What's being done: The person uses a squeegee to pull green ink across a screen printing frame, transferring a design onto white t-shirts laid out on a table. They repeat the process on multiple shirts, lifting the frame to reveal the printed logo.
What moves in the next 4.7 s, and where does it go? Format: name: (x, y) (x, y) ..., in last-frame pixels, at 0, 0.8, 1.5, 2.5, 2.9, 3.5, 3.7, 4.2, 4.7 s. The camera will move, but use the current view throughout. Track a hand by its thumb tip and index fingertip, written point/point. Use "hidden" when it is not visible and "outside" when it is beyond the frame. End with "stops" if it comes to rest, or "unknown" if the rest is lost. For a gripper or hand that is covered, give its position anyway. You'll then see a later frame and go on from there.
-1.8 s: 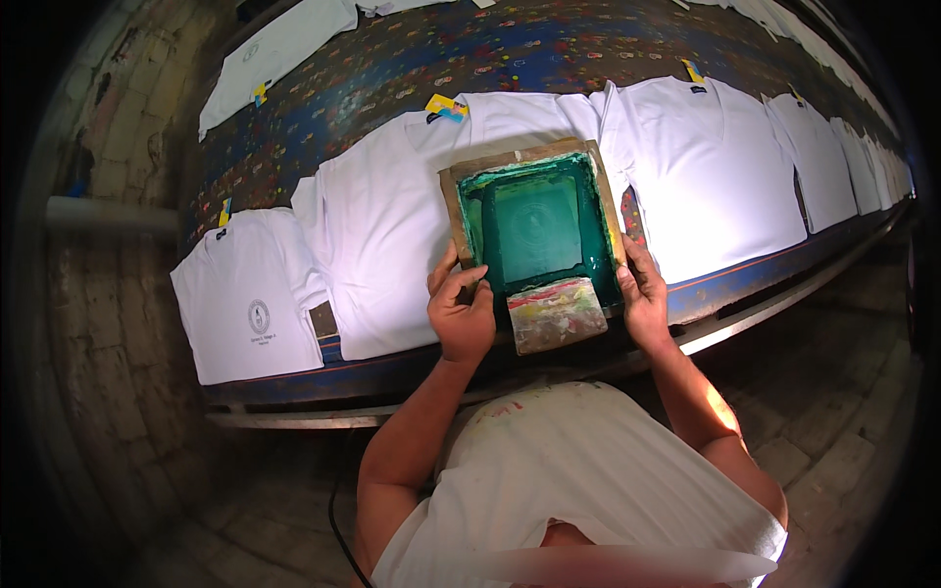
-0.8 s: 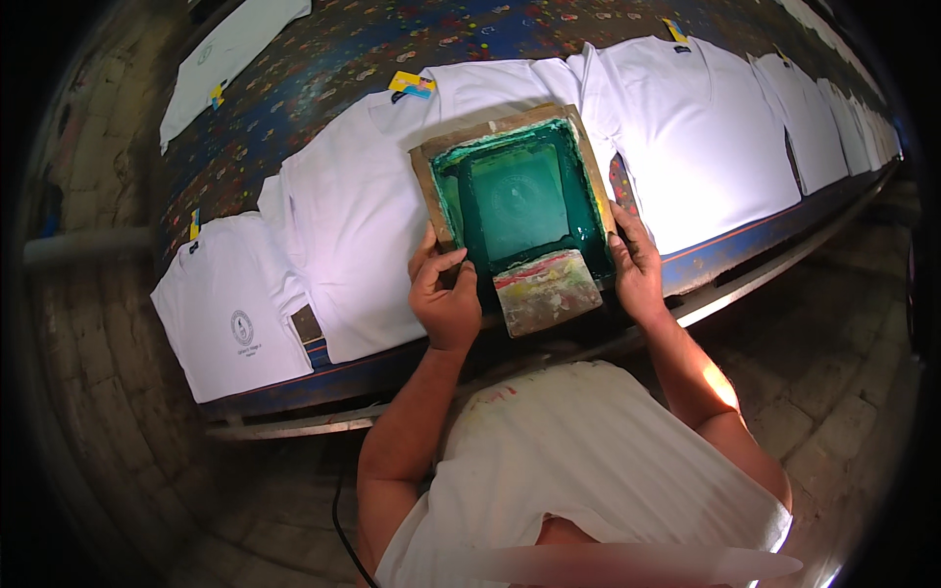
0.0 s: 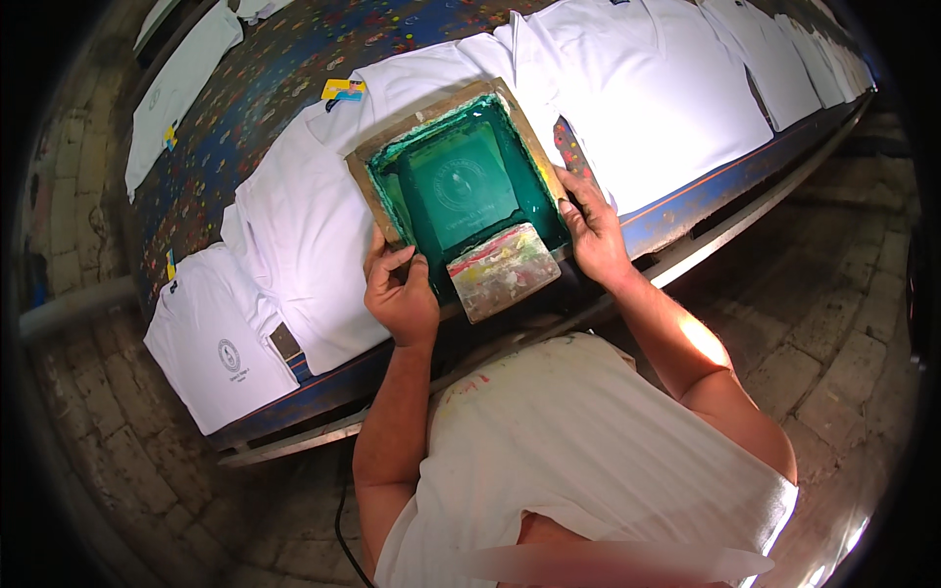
paint-stained wooden squeegee: (503, 272) (496, 262) (449, 157) (488, 255) (436, 137) (451, 163) (437, 143) (487, 254) (504, 265)
left hand: (418, 258)/(411, 249) (420, 239)/(398, 209) (397, 233)/(398, 211) (393, 266)/(394, 219) (401, 268)/(393, 217) (404, 268)/(395, 217) (406, 271)/(396, 219) (403, 253)/(392, 210) (413, 253)/(418, 228)
right hand: (562, 202)/(557, 170) (536, 284)/(510, 256) (488, 153)/(453, 145) (529, 249)/(489, 243) (480, 139)/(441, 134) (493, 150)/(455, 152) (483, 139)/(442, 133) (532, 250)/(488, 241) (552, 215)/(551, 165)

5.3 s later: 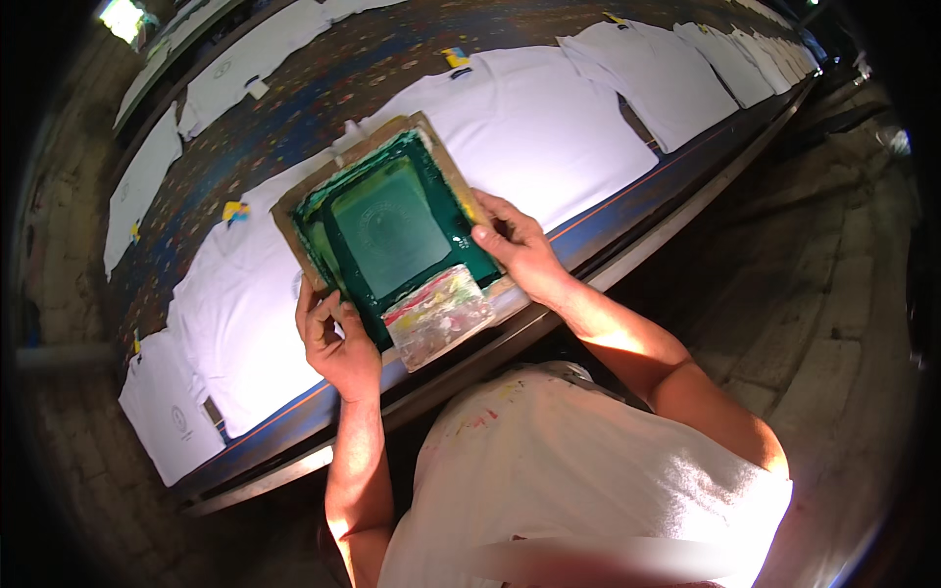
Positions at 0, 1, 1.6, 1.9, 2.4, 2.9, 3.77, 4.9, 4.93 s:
wooden screen printing frame with green mesh: (390, 235) (558, 150) (566, 156) (569, 148) (559, 149) (555, 150) (555, 154) (570, 154) (570, 154)
paint-stained wooden squeegee: (437, 316) (604, 206) (612, 208) (614, 199) (603, 196) (597, 199) (613, 189) (548, 118) (550, 121)
left hand: (344, 307)/(337, 291) (532, 203)/(536, 188) (545, 203)/(551, 190) (548, 192)/(553, 180) (533, 192)/(537, 181) (519, 198)/(522, 188) (529, 201)/(534, 199) (536, 217)/(523, 168) (537, 219)/(523, 169)
right hand: (473, 229)/(470, 195) (627, 159)/(618, 138) (637, 157)/(624, 143) (636, 149)/(624, 136) (625, 148)/(612, 132) (618, 156)/(605, 135) (642, 164)/(632, 139) (575, 114)/(549, 106) (578, 119)/(551, 111)

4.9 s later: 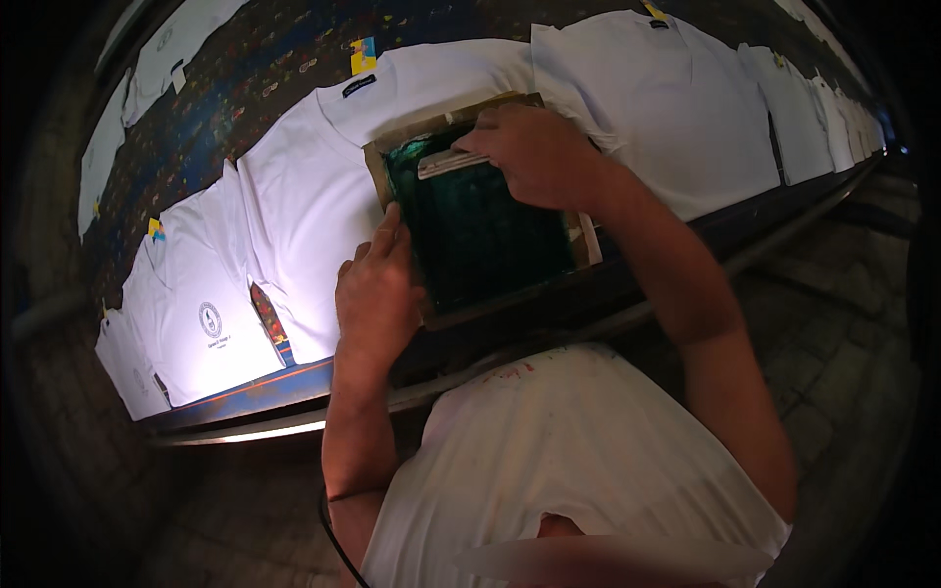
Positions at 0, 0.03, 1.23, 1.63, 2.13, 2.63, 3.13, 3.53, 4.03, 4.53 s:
wooden screen printing frame with green mesh: (481, 210) (482, 211) (473, 196) (468, 194) (478, 200) (478, 198) (473, 199) (635, 156) (733, 160) (725, 142)
paint-stained wooden squeegee: (460, 159) (461, 164) (458, 174) (486, 264) (471, 186) (502, 282) (504, 293) (655, 249) (748, 222) (742, 202)
left hand: (407, 291)/(403, 230) (408, 293)/(403, 231) (390, 261)/(394, 223) (387, 245)/(389, 222) (406, 240)/(400, 217) (411, 248)/(402, 219) (403, 262)/(409, 249) (565, 216)/(564, 194) (709, 192)/(718, 175) (704, 174)/(714, 161)
right hand: (502, 159)/(466, 141) (503, 167)/(467, 149) (502, 181)/(464, 168) (527, 252)/(498, 249) (519, 187)/(474, 179) (533, 300)/(503, 285) (564, 236)/(558, 180) (701, 193)/(692, 150) (771, 190)/(766, 166) (761, 172)/(758, 147)

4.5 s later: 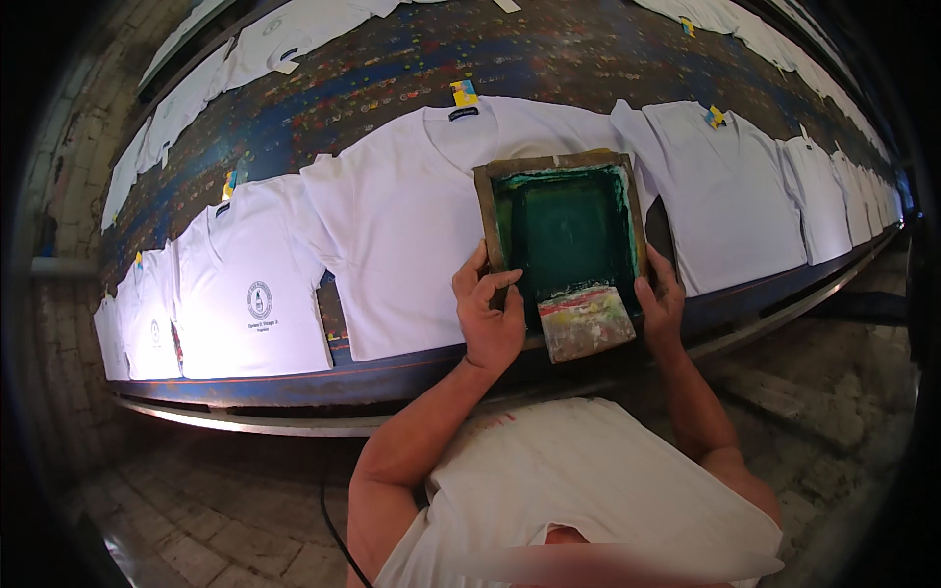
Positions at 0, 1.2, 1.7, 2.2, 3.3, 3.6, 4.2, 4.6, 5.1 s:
wooden screen printing frame with green mesh: (563, 245) (550, 243) (550, 241) (547, 227) (550, 235) (546, 237) (554, 242) stops
paint-stained wooden squeegee: (585, 323) (571, 321) (567, 319) (578, 312) (552, 185) (549, 234) (549, 195) (571, 295) (550, 215)
left hand: (511, 290)/(519, 273) (490, 287)/(490, 277) (486, 287)/(488, 281) (492, 271)/(487, 254) (470, 261)/(480, 235) (468, 263)/(476, 241) (476, 262)/(484, 244) (485, 267)/(487, 246) (488, 266)/(483, 240)
right hand: (639, 280)/(645, 245) (615, 284)/(632, 240) (613, 285)/(630, 241) (609, 324)/(612, 291) (577, 190)/(556, 175) (584, 245)/(554, 229) (582, 196)/(555, 182) (605, 295)/(576, 285) (586, 223)/(559, 207)

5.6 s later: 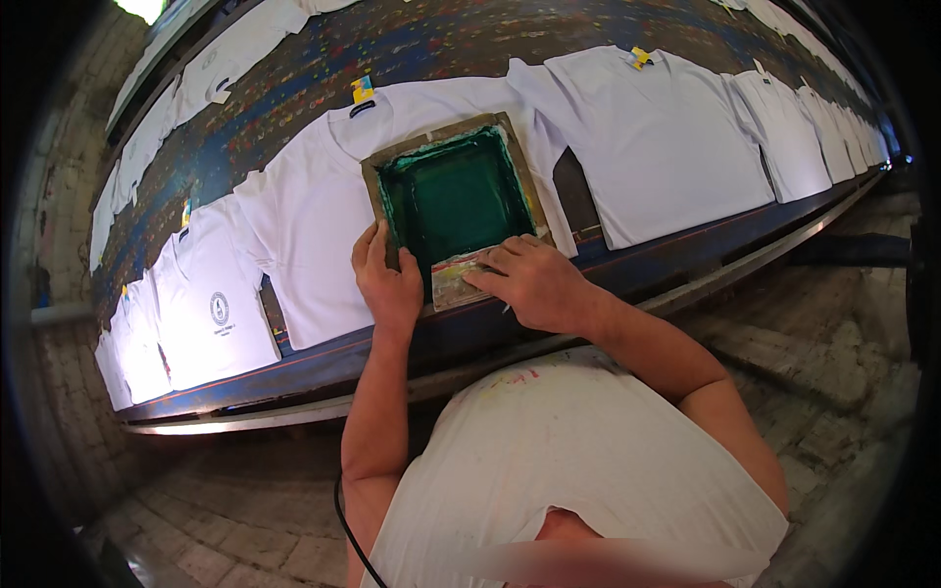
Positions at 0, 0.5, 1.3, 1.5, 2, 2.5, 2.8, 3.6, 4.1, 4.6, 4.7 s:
wooden screen printing frame with green mesh: (457, 209) (452, 203) (706, 176) (721, 176) (704, 156) (699, 155) (697, 158) (692, 157) (698, 156) stops
paint-stained wooden squeegee: (473, 279) (482, 291) (728, 241) (743, 237) (728, 215) (726, 213) (723, 214) (732, 209) (723, 197) (739, 137) (736, 137)
left hand: (400, 251)/(384, 222) (397, 255)/(395, 237) (671, 210)/(671, 190) (692, 207)/(695, 191) (677, 183)/(677, 173) (670, 186)/(669, 176) (667, 187)/(666, 176) (668, 181)/(658, 157) (668, 178)/(660, 146) (675, 174)/(665, 145) (676, 174)/(665, 146)
right hand: (502, 288)/(472, 275) (538, 227)/(544, 188) (753, 204)/(745, 182) (767, 201)/(759, 183) (741, 187)/(741, 164) (742, 190)/(740, 164) (738, 193)/(739, 165) (752, 195)/(758, 168) (739, 209)/(730, 195) (741, 149)/(744, 145) (738, 150)/(741, 145)

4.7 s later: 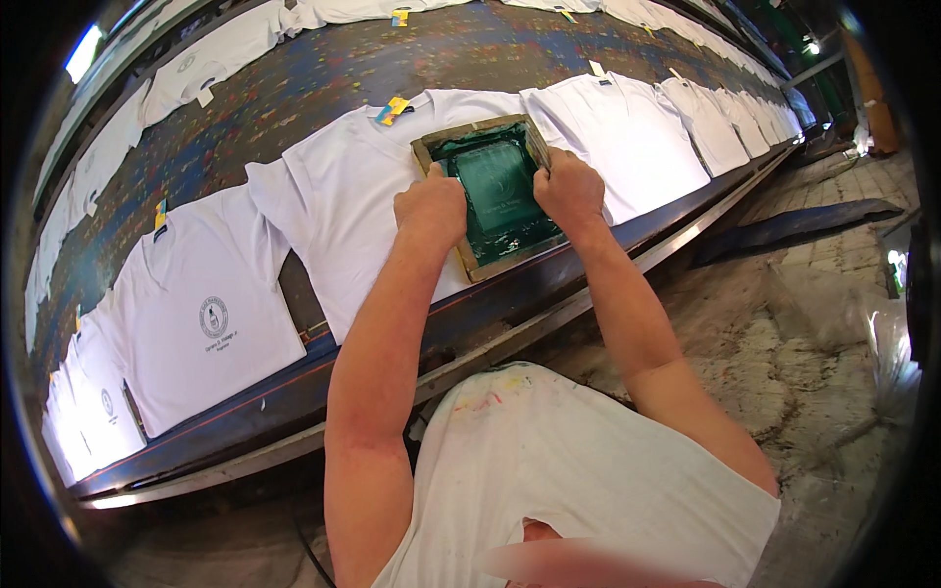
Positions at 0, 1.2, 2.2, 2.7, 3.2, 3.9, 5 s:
wooden screen printing frame with green mesh: (493, 194) (481, 198) (491, 199) (490, 197) (486, 195) (509, 178) (663, 160)
paint-stained wooden squeegee: (538, 154) (514, 223) (485, 157) (508, 210) (526, 244) (540, 248) (690, 200)
left hand: (455, 226)/(442, 195) (430, 236)/(419, 191) (439, 245)/(428, 193) (437, 240)/(425, 191) (441, 236)/(425, 207) (457, 237)/(459, 217) (653, 186)/(654, 173)
right hand: (544, 169)/(551, 163) (535, 217)/(515, 216) (511, 157)/(485, 150) (537, 216)/(508, 205) (547, 266)/(528, 243) (578, 200)/(560, 173) (696, 176)/(689, 162)

